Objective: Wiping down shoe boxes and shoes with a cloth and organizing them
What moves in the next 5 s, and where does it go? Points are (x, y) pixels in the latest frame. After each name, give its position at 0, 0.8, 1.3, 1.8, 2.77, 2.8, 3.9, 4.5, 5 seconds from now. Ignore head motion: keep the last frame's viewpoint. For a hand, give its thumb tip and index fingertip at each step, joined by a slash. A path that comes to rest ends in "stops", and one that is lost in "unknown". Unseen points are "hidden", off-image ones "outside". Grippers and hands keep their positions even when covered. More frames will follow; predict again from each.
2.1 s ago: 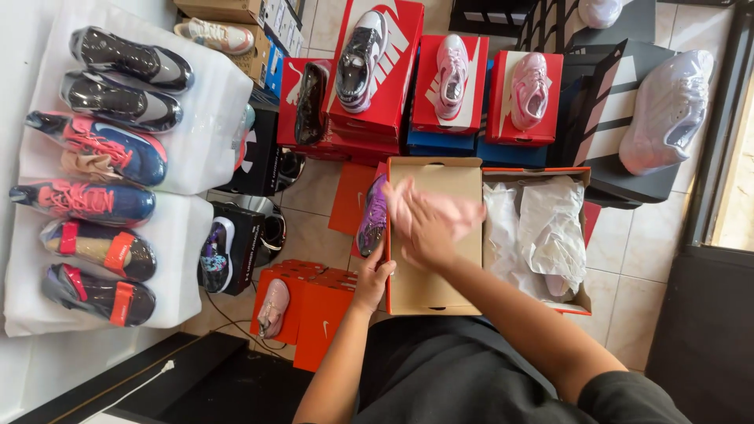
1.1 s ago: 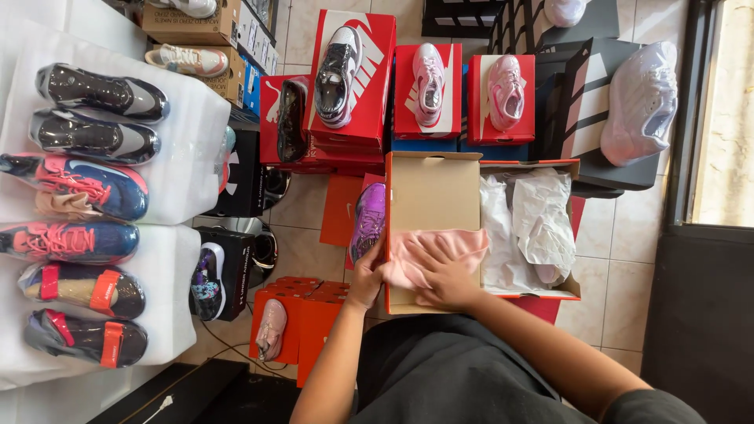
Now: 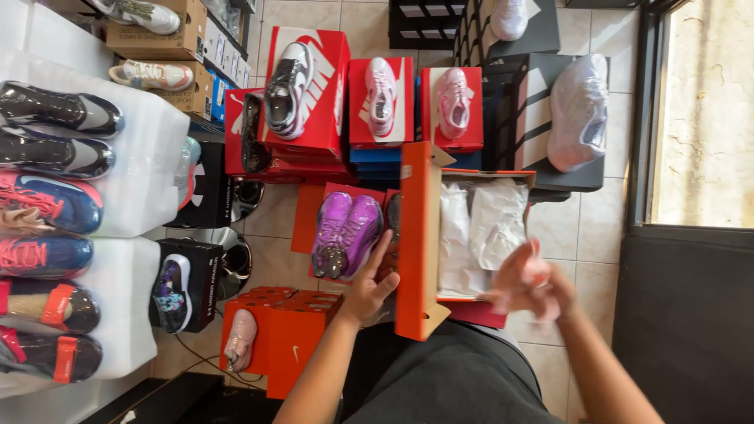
pink cloth: (525, 286) (558, 285) (520, 306) (380, 343) (288, 354) (291, 352) (333, 351) stops
orange Nike shoe box: (457, 239) (493, 242) (442, 293) (301, 351) (322, 380) (319, 378) (296, 374) (303, 374) (302, 371)
left hand: (407, 276)/(397, 232) (474, 246)/(440, 250) (417, 307)/(393, 285) outside/(206, 422) (322, 420)/(314, 413) (320, 419)/(314, 411) (287, 405)/(299, 405) (293, 406)/(304, 404) (296, 402)/(306, 401)
right hand: (534, 279)/(512, 269) (522, 266)/(514, 243) (494, 289)/(488, 265) (355, 316)/(355, 298) (283, 356)/(275, 340) (288, 355)/(281, 339) (317, 358)/(319, 341) stops

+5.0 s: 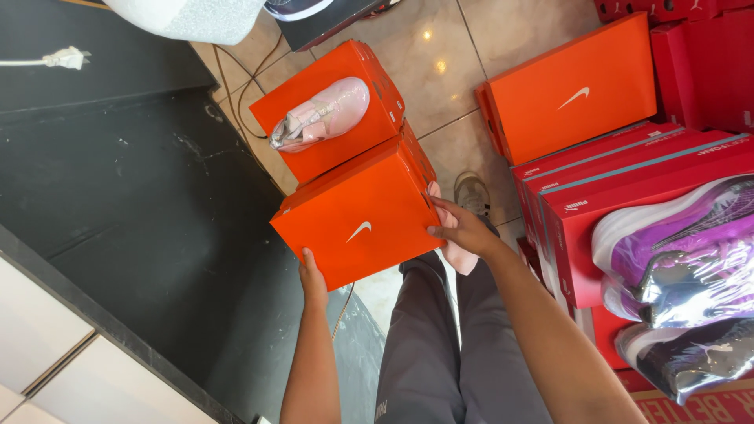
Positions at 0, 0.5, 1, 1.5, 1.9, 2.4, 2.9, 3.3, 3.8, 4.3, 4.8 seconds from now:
pink cloth: (454, 238) (451, 239) (545, 105) (553, 126) (550, 108) (524, 124) (631, 165) outside outside outside outside
orange Nike shoe box: (357, 218) (352, 225) outside stops
orange Nike shoe box: (571, 91) (571, 91) (571, 91) (500, 136) (495, 130) (462, 128) (482, 250) outside outside outside outside
left hand: (306, 247)/(308, 244) (305, 252)/(294, 254) (413, 215)/(400, 197) (469, 159)/(459, 156) (447, 157)/(439, 157) (413, 145)/(399, 132) (368, 232)/(347, 210) outside outside outside outside
right hand: (419, 231)/(426, 198) (423, 235)/(426, 201) (535, 98)/(549, 71) (541, 127)/(565, 95) (548, 104)/(565, 78) (530, 105)/(541, 85) (645, 174)/(660, 127) outside outside outside outside

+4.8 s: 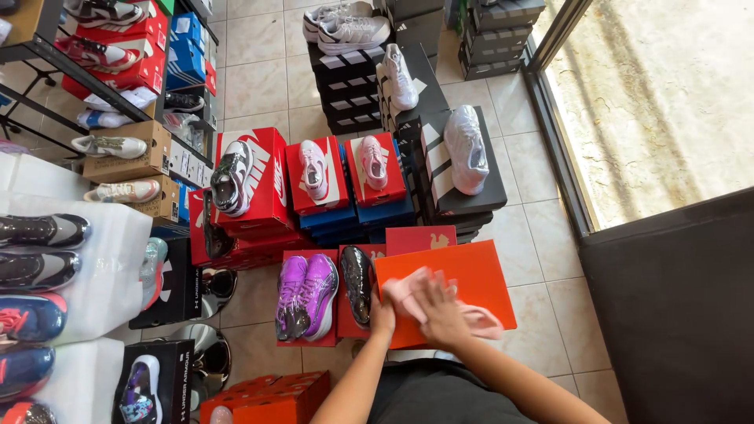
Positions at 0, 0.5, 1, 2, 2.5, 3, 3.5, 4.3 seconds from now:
pink cloth: (430, 302) (411, 289) (423, 258) (475, 243) (480, 256) (485, 267) (505, 304) (473, 287)
orange Nike shoe box: (445, 294) (442, 291) (449, 290) (445, 278) (438, 278) (439, 278) (436, 274) (443, 253)
left hand: (388, 283)/(378, 279) (382, 283)/(374, 273) (408, 282)/(378, 269) (386, 272)/(381, 270) (385, 274)/(377, 268) (385, 274)/(376, 270) (380, 279)/(370, 270) (415, 267)/(394, 246)
right hand: (425, 322)/(416, 285) (407, 301)/(394, 274) (400, 254)/(401, 253) (465, 266)/(464, 232) (471, 276)/(475, 241) (479, 281)/(490, 251) (505, 284)/(501, 282) (472, 262)/(489, 246)

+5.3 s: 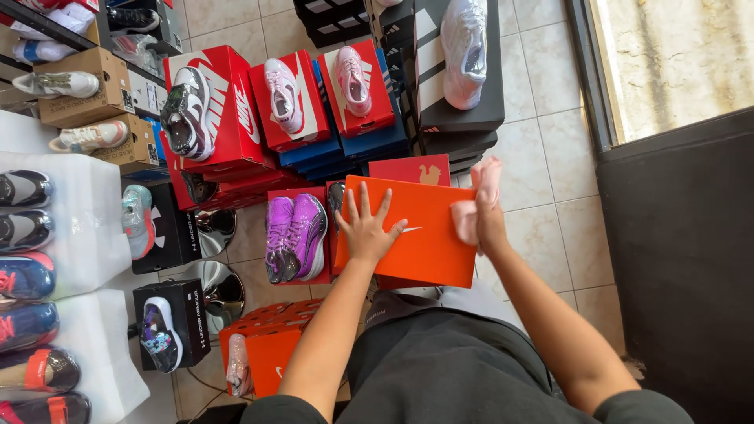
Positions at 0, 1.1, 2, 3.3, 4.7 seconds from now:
pink cloth: (475, 206) (480, 234) (391, 227) (320, 226) (298, 252)
orange Nike shoe box: (408, 231) (420, 224) (398, 214) (330, 223) (335, 216)
left hand: (407, 222)/(390, 192) (391, 232)/(367, 194) (312, 221)/(317, 193) (264, 242)/(246, 201) (263, 236)/(247, 193)
right hand: (473, 200)/(489, 170) (495, 221)/(495, 206) (386, 231)/(380, 223) (307, 243)/(311, 212) (281, 255)/(274, 227)

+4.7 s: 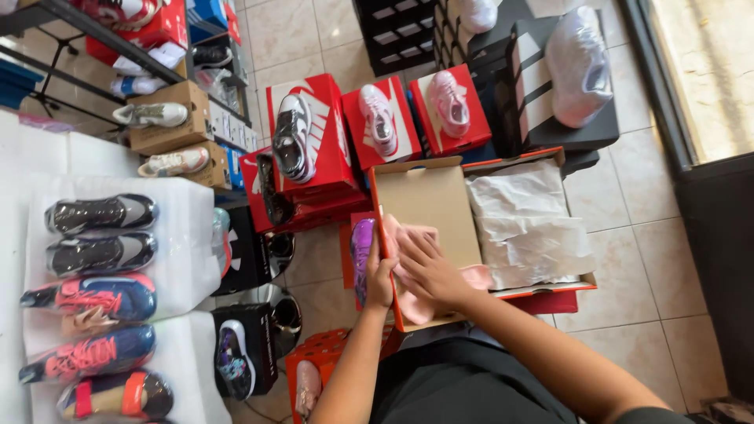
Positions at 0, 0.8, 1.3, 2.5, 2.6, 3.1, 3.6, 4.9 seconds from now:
pink cloth: (422, 273) (425, 195) (567, 260) (577, 195) (575, 193) (613, 183) (561, 224) outside
orange Nike shoe box: (474, 236) (477, 234) (486, 236) (514, 223) (511, 224) (532, 228) (488, 274) (391, 408)
left hand: (397, 256)/(378, 213) (395, 259)/(382, 216) (456, 253)/(422, 204) (505, 267)/(475, 257) (478, 255)/(443, 263) (491, 275)/(474, 274) (466, 339)/(435, 329) outside
right hand: (404, 277)/(397, 248) (416, 210)/(417, 182) (585, 249)/(570, 230) (577, 194)/(559, 175) (579, 191)/(556, 176) (609, 174)/(595, 166) (547, 215)/(544, 212) (417, 422)/(418, 408)

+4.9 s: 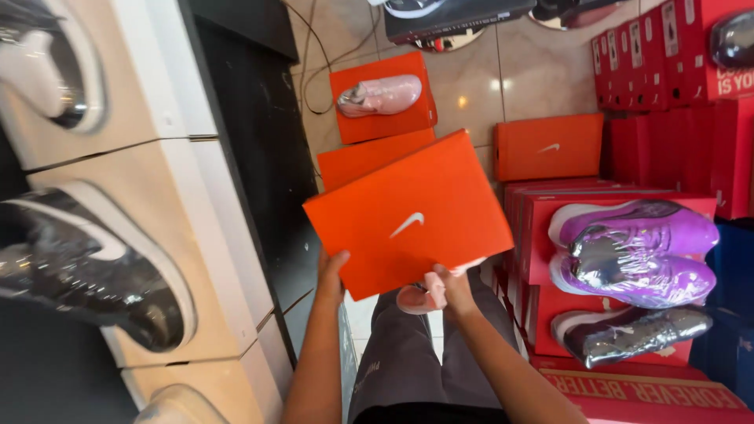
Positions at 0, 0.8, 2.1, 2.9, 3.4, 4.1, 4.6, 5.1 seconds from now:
pink cloth: (429, 291) (422, 217) (426, 200) (484, 94) (501, 143) (493, 158) (484, 143) (567, 168)
orange Nike shoe box: (408, 217) (362, 181) (359, 176) (410, 123) stops
orange Nike shoe box: (549, 147) (549, 147) (549, 147) (549, 147) (476, 113) (468, 131) (470, 111) (636, 81)
left hand: (349, 251)/(335, 231) (312, 179)/(311, 183) (306, 178)/(311, 183) (480, 99)/(470, 89) (440, 142)/(428, 142) (427, 152)/(421, 155) (421, 135)/(418, 136) (465, 107)/(441, 104)
right hand: (437, 268)/(437, 260) (412, 210)/(424, 211) (416, 191)/(422, 193) (494, 96)/(495, 95) (503, 139)/(506, 135) (497, 156)/(497, 144) (489, 143)/(490, 130) (586, 146)/(574, 139)

